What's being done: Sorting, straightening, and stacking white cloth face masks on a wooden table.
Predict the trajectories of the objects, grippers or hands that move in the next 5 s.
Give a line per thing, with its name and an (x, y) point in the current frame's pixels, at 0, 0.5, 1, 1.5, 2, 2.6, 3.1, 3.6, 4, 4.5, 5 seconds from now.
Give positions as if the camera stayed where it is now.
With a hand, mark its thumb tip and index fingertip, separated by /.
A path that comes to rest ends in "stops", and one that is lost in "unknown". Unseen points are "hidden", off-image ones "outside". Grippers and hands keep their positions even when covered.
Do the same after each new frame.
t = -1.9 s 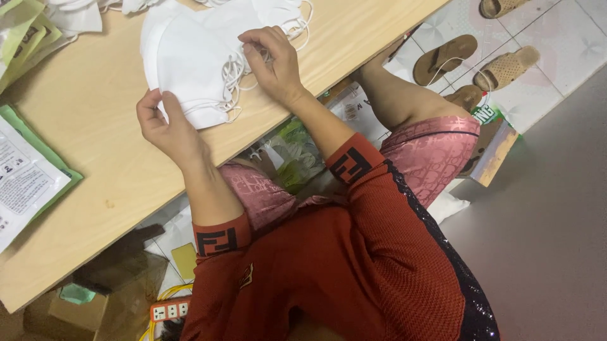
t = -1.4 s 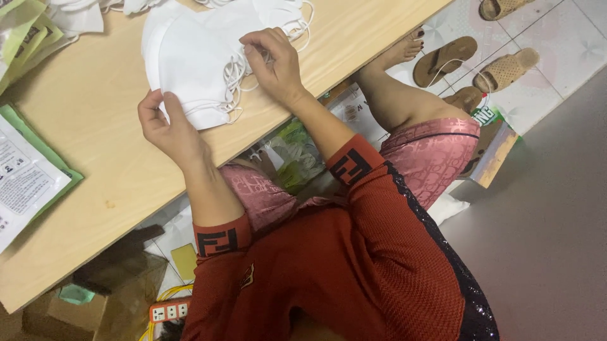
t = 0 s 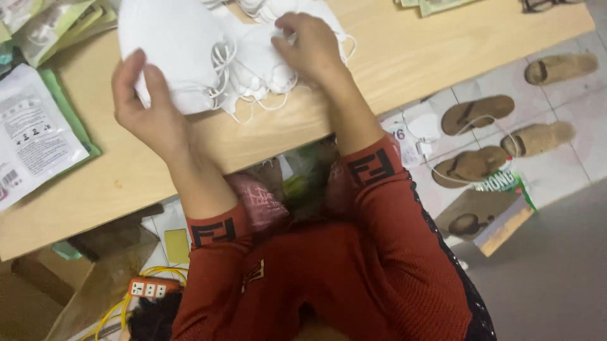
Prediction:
stack of white face masks: (174, 52) (194, 48) (194, 55) (195, 61) (228, 67) (222, 67) (230, 64) (232, 59) (200, 60) (191, 58) (236, 60)
small bunch of white face masks: hidden hidden (301, 49) (278, 48) (245, 47) (273, 38) (250, 47) hidden hidden hidden hidden
left hand: (150, 69)/(142, 57) (166, 62)/(165, 48) (167, 63)/(166, 52) (166, 68)/(167, 55) (179, 60)/(201, 58) (183, 58)/(200, 78) (192, 58)/(202, 57) (195, 57)/(202, 58) (174, 60)/(164, 56) (163, 65)/(162, 56) (192, 56)/(198, 52)

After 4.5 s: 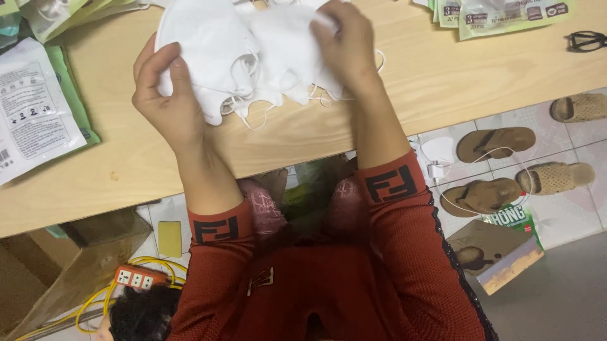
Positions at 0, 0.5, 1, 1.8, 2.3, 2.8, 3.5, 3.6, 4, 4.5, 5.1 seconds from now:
stack of white face masks: (209, 55) (258, 63) (252, 68) (251, 74) (259, 63) (255, 60) (248, 78) (251, 81) (243, 69) (251, 63) (246, 61)
left hand: (177, 60)/(178, 50) (211, 55)/(217, 50) (198, 51)/(219, 61) (193, 52)/(217, 47) (212, 54)/(229, 62) (197, 56)/(210, 54) (212, 59)/(213, 42) (216, 68)/(229, 54) (216, 49)/(211, 39) (226, 58)/(206, 32) (216, 61)/(223, 47)
right hand: (315, 26)/(319, 16) (299, 15)/outside (297, 41)/(283, 10) (291, 75)/(275, 23) (294, 29)/(303, 12) (300, 26)/(304, 10) (331, 49)/(350, 22) (340, 46)/(352, 23) (342, 40)/(347, 37) (316, 27)/(326, 41) unknown

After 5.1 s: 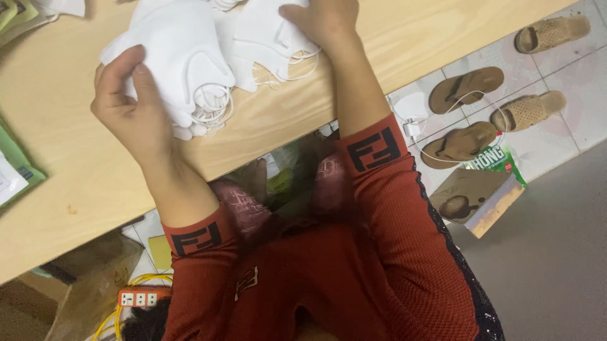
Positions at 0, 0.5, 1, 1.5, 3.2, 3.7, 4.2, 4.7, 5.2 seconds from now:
stack of white face masks: (173, 62) (173, 62) (178, 68) (183, 56) (159, 58) (126, 59) (85, 51) (125, 53) (98, 61)
pile of white face masks: hidden hidden hidden hidden hidden (195, 102) (187, 103) (212, 83) (240, 62)
left hand: (138, 69)/(140, 52) (131, 57)/(139, 49) (120, 60)/(146, 47) (133, 57)/(152, 48) (115, 60)/(116, 49) (99, 69)/(48, 57) (54, 79)/(22, 76) (94, 70)/(79, 61) (67, 81)/(48, 70)

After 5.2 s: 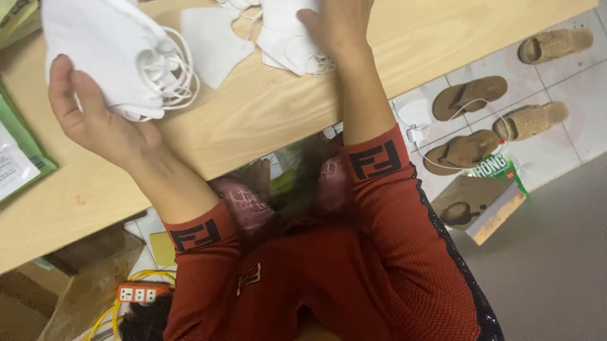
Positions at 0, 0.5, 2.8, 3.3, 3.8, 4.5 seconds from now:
stack of white face masks: (114, 55) (159, 59) (221, 63) (237, 63) (163, 61) (133, 56)
pile of white face masks: (251, 62) (286, 37) hidden (323, 25) stops
left hand: (83, 73)/(65, 62) (126, 62)/(125, 50) (182, 58)/(182, 56) (185, 63)/(204, 56) (129, 69)/(92, 55) (104, 73)/(69, 69)

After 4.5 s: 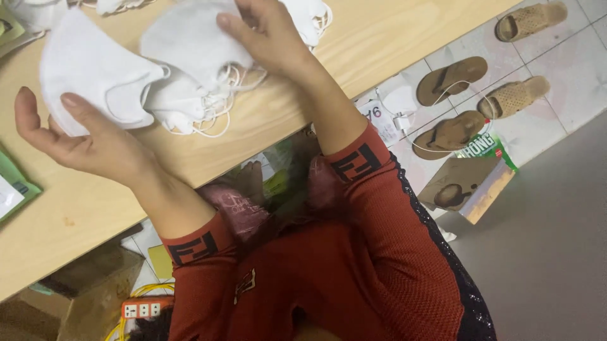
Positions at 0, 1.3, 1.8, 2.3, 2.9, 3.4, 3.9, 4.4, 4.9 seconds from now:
stack of white face masks: (95, 76) (116, 78) (144, 74) (100, 82) (133, 81) (100, 88) (81, 88) (99, 88) (85, 88)
white face mask: hidden hidden hidden hidden hidden (191, 74) (165, 40) hidden hidden
left hand: (66, 96)/(28, 96) (87, 97)/(77, 82) (96, 90)/(107, 70) (67, 97)/(31, 88) (71, 93)/(78, 73) (69, 97)/(16, 89) (51, 104)/(43, 87) (65, 100)/(18, 90) (60, 108)/(58, 92)
right hand: (219, 19)/(215, 18) (206, 44)/(199, 36) (182, 51)/(178, 37) (200, 68)/(204, 45) (181, 38)/(186, 35) (200, 75)/(202, 47) (196, 23)/(200, 12) (197, 78)/(188, 44) (216, 63)/(206, 64)

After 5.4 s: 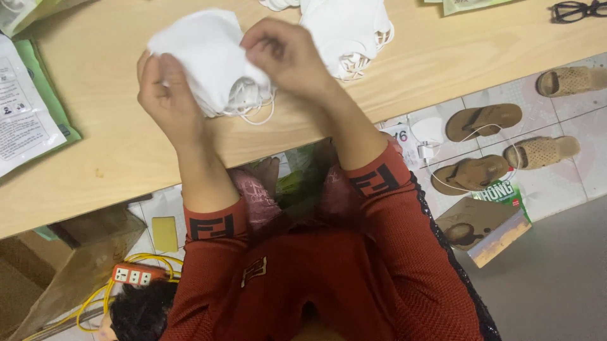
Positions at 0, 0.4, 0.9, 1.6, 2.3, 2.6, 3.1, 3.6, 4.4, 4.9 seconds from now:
stack of white face masks: (207, 62) (175, 57) (172, 55) (169, 57) (209, 57) (183, 58) (177, 49) (187, 50) (162, 53) (189, 58)
white face mask: hidden hidden (243, 66) (244, 52) (214, 49) hidden hidden hidden hidden hidden
white face mask: hidden hidden hidden hidden hidden (248, 73) (245, 64) (251, 24) hidden hidden
white face mask: hidden hidden hidden hidden hidden hidden hidden hidden (238, 62) (243, 21)
left hand: (164, 56)/(178, 51) (133, 59)/(92, 45) (133, 64)/(130, 48) (130, 65)/(128, 49) (172, 54)/(167, 40) (142, 57)/(127, 42) (138, 54)/(132, 40) (143, 55)/(142, 40) (126, 60)/(84, 50) (151, 52)/(154, 40)
right hand: (249, 51)/(246, 46) (259, 74)/(254, 54) (251, 62)/(252, 46) (267, 34)/(264, 31) (241, 38)/(247, 30) (244, 34)/(248, 14) (257, 49)/(261, 40) outside/(291, 28) (255, 60)/(263, 41) (281, 2)/(278, 9)

